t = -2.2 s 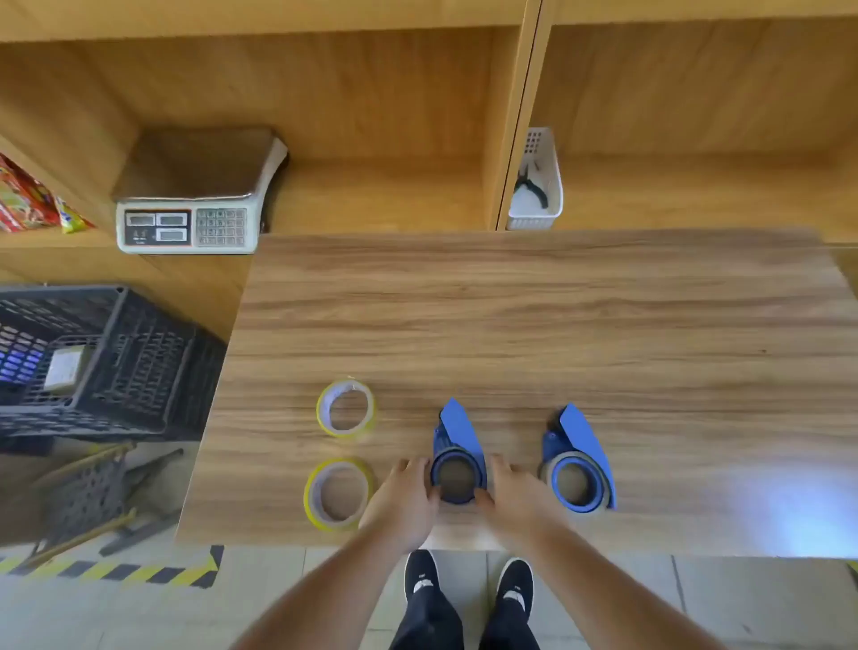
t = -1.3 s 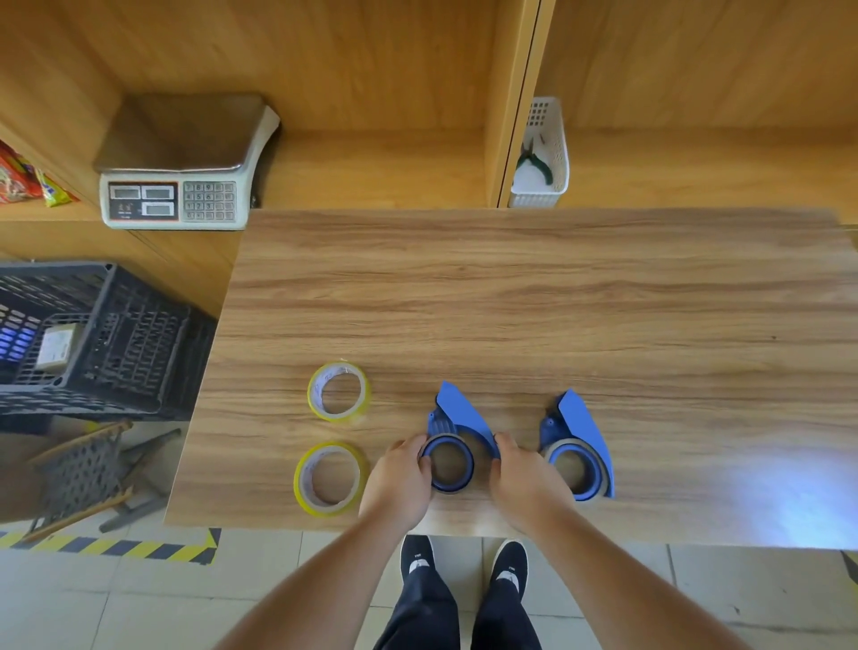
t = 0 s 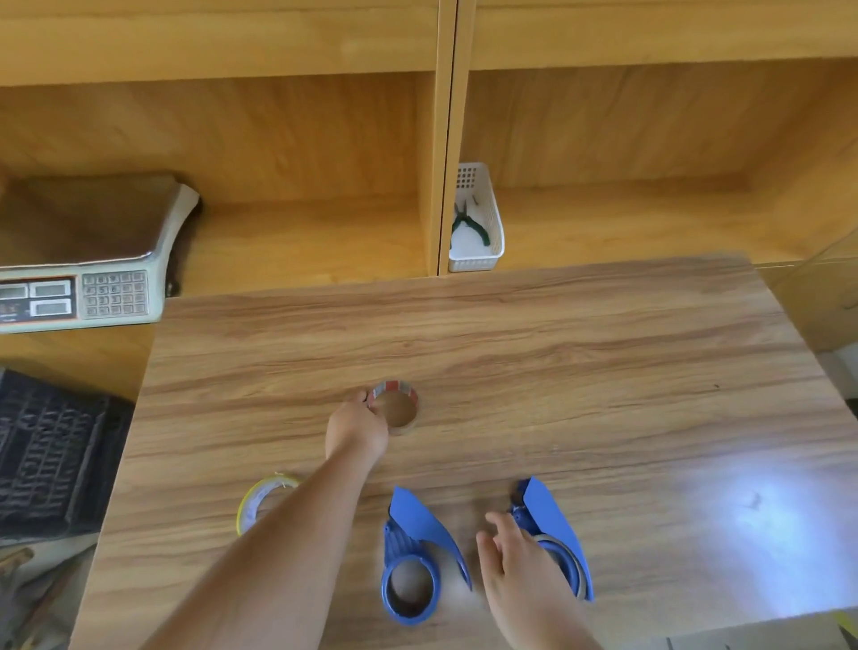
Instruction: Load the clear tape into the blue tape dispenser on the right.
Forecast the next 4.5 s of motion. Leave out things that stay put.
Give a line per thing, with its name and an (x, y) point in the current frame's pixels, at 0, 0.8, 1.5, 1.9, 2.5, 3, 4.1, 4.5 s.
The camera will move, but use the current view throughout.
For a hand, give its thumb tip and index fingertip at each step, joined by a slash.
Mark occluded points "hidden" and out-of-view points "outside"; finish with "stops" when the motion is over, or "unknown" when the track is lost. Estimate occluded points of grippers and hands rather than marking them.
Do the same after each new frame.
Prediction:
clear tape roll with white core: (559, 568) (559, 568) (554, 577) (551, 575) (552, 575) (578, 575) (517, 399) (516, 403)
left hand: (367, 407)/(367, 393) (459, 473)/(434, 421) (587, 636)/(557, 553) (567, 612)/(554, 547) (566, 613)/(550, 528) (596, 623)/(569, 525) (534, 425)/(507, 363) (538, 425)/(505, 363)
right hand: (484, 523)/(487, 499) (541, 532)/(542, 509) (591, 582)/(580, 550) (597, 580)/(581, 550) (612, 564)/(591, 538) (612, 562)/(590, 539) (603, 486)/(597, 467) (608, 498)/(600, 477)

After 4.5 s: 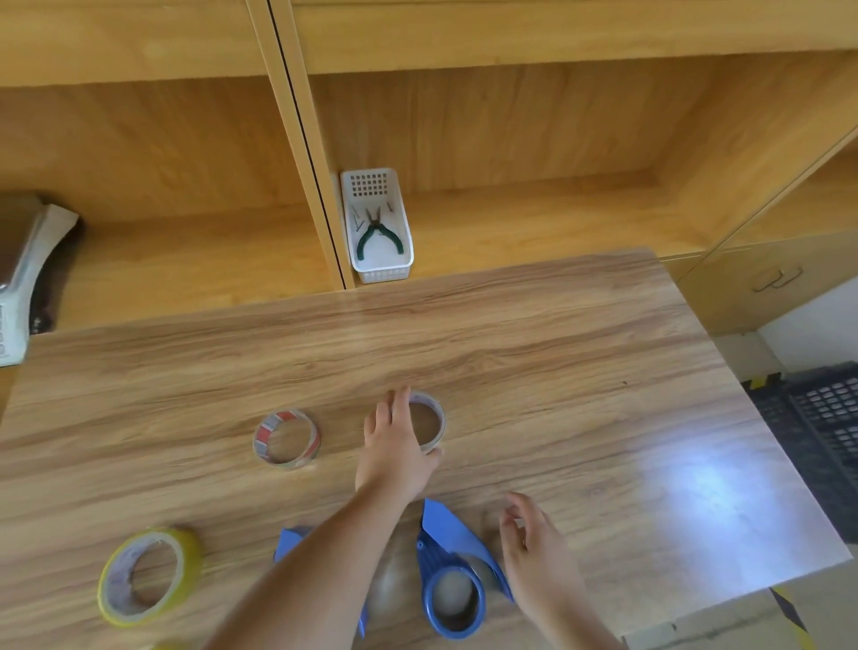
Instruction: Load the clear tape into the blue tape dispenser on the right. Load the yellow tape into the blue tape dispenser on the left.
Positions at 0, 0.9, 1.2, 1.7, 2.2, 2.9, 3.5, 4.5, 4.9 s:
yellow tape roll: (150, 575) (150, 575) (153, 570) (164, 563) (221, 596) outside (307, 630) (302, 641) (302, 641)
left hand: (439, 443)/(404, 381) (199, 591)/(118, 547) (194, 594)/(94, 551) (186, 590)/(120, 527) (246, 626)/(173, 548) outside/(257, 612) (350, 639)/(257, 596) outside outside
right hand: (506, 515)/(502, 492) (340, 585)/(341, 552) (336, 592)/(342, 555) (333, 588)/(340, 551) (342, 598)/(348, 561) (369, 607)/(371, 565) (371, 604)/(374, 564) (349, 622)/(360, 580) (352, 629)/(361, 586)

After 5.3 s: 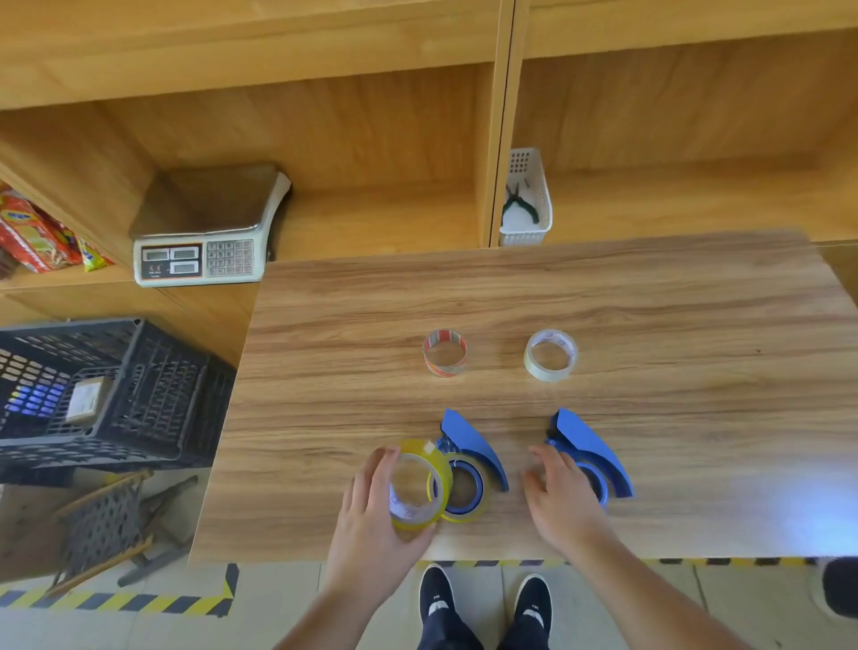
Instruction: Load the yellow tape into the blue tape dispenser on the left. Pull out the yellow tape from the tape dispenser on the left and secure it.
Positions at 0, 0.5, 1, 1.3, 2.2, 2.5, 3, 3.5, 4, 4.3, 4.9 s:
blue tape dispenser: (465, 453) (465, 453) (465, 453) (465, 453) (465, 453) (465, 453) (462, 454) (456, 454) (463, 442) (467, 421) (445, 412)
yellow tape roll: (463, 488) (463, 488) (463, 488) (463, 488) (463, 488) (463, 488) (459, 486) (456, 486) (459, 479) (463, 463) (448, 476)
yellow tape roll: (416, 485) (546, 489) (592, 487) (594, 483) (590, 482) (575, 485) stops
left hand: (437, 528)/(398, 448) (572, 535)/(534, 444) (626, 527)/(564, 447) (635, 515)/(563, 450) (629, 507)/(548, 450) (541, 520)/(508, 480) (445, 478)/(417, 466) (440, 485)/(438, 480) (446, 472)/(433, 458) (436, 449)/(431, 445) (394, 454)/(414, 431)
right hand: (532, 470)/(531, 445) (630, 470)/(627, 448) (648, 470)/(644, 451) (648, 471)/(640, 450) (638, 464)/(635, 446) (573, 452)/(568, 430) (483, 459)/(499, 432) (465, 482)/(481, 450) (467, 473)/(469, 454) (475, 461)/(470, 433) (469, 483)/(458, 456)

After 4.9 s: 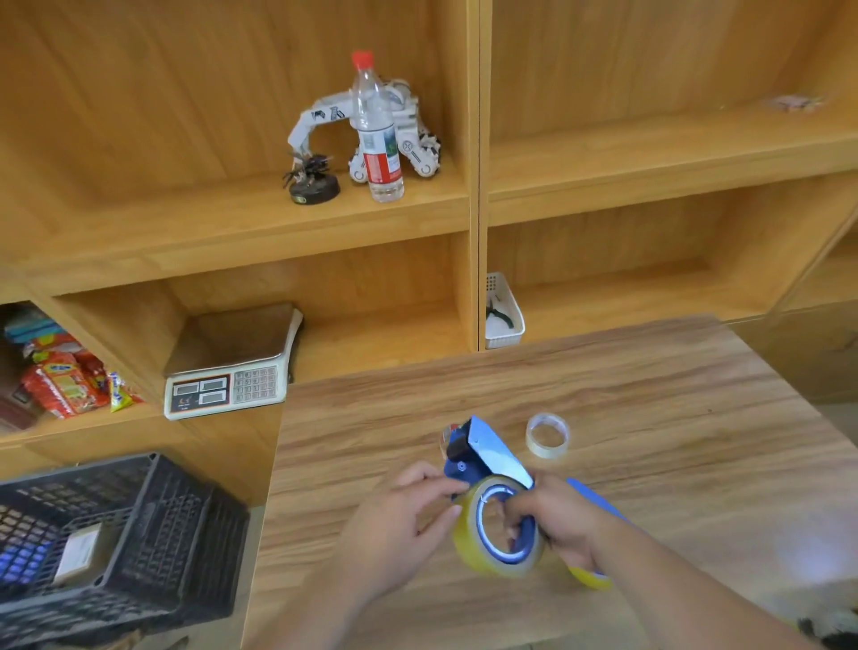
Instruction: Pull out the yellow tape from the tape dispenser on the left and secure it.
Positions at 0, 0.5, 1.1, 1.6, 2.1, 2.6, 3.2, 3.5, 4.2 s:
blue tape dispenser: (485, 476) (491, 514) (508, 567) (514, 592) (508, 556) (501, 542) (486, 572) (478, 573) (452, 579)
yellow tape roll: (497, 527) (508, 580) (542, 645) outside (553, 621) (542, 607) (533, 644) (527, 648) (494, 647)
left hand: (459, 507)/(470, 487) (459, 550)/(458, 547) (489, 600)/(471, 602) (505, 564)/(492, 572) (487, 491)/(476, 497) (453, 484)/(436, 491) (442, 485)/(431, 498) (448, 488)/(446, 505) (438, 529)/(446, 525)
right hand: (515, 528)/(502, 508) (521, 580)/(518, 564) (548, 632)/(547, 634) outside/(535, 649) (554, 619)/(539, 617) (546, 600)/(542, 598) (540, 632)/(538, 622) (531, 630)/(510, 622) (498, 628)/(458, 611)

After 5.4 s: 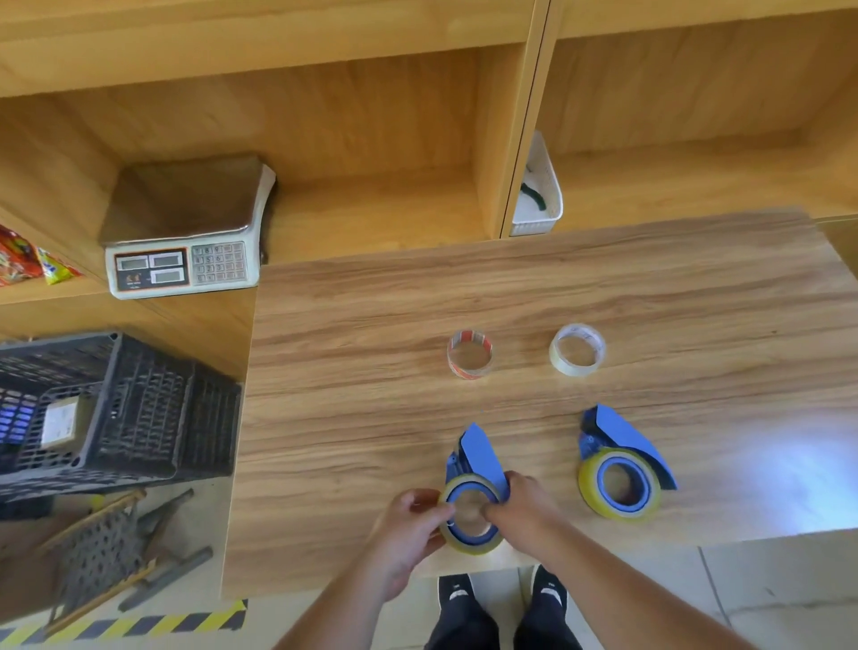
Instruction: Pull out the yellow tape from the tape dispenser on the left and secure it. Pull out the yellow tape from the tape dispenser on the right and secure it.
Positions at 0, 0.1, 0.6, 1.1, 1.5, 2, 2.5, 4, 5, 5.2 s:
blue tape dispenser: (619, 452) (619, 452) (619, 452) (619, 452) (619, 452) (621, 451) (641, 451) (684, 444) (670, 536) (667, 533)
yellow tape roll: (619, 484) (619, 484) (619, 484) (619, 484) (619, 484) (622, 484) (642, 487) (661, 506) (660, 611) (661, 607)
left hand: (459, 516)/(445, 506) (454, 510)/(444, 502) (451, 495)/(438, 494) (448, 490)/(432, 475) (608, 494)/(581, 475) (619, 478)/(598, 477) (630, 475)/(615, 472) (597, 500)/(644, 466) (601, 587)/(631, 575) (614, 596)/(636, 574)
right hand: (485, 510)/(486, 495) (483, 503)/(483, 488) (472, 494)/(481, 473) (506, 478)/(517, 445) (657, 466)/(674, 425) (633, 479)/(641, 450) (660, 479)/(663, 464) (683, 529)/(664, 488) (681, 624)/(668, 594) (680, 628)/(660, 594)

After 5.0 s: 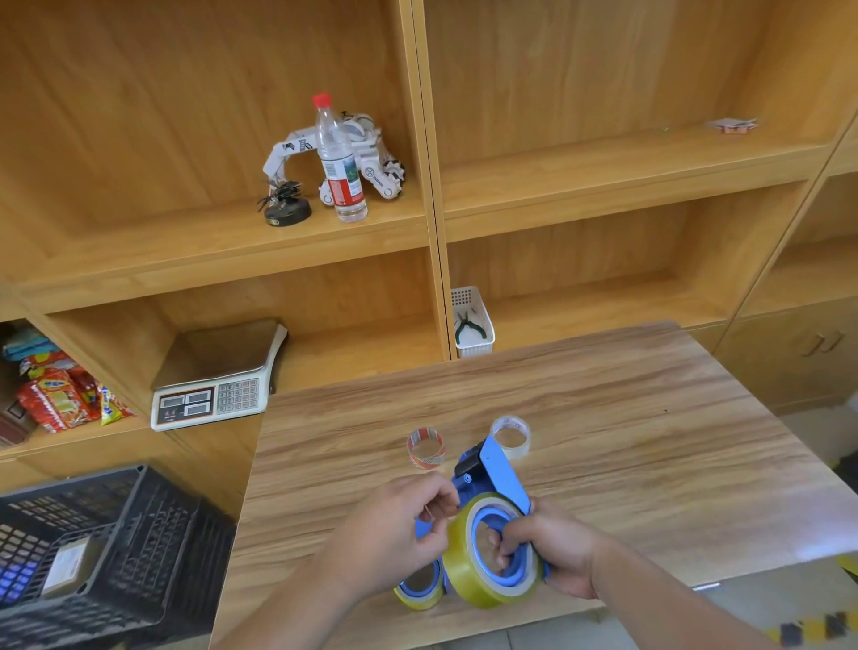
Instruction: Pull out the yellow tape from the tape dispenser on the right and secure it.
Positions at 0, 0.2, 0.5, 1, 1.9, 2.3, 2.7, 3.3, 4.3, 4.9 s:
blue tape dispenser: (491, 499) (490, 499) (486, 497) (469, 511) (471, 525) (470, 514) (464, 508) (467, 525) (449, 548) (449, 550)
yellow tape roll: (489, 550) (492, 549) (489, 551) (480, 564) (497, 578) (491, 576) (482, 570) (491, 587) (482, 606) (477, 610)
left hand: (441, 523)/(456, 512) (446, 525)/(462, 515) (445, 517)/(453, 519) (425, 486)/(431, 494) (466, 465)/(473, 475) (451, 463)/(455, 466) (436, 460)/(437, 463) (415, 446)/(416, 449) (429, 477)/(437, 483) (434, 502)/(462, 504)
right hand: (505, 560)/(494, 539) (505, 563)/(492, 542) (504, 559)/(488, 542) (496, 564)/(486, 552) (500, 579)/(471, 572) (497, 576)/(467, 563) (494, 569)/(483, 557) (503, 582)/(492, 570) (490, 596)/(470, 584) (487, 600)/(445, 575)

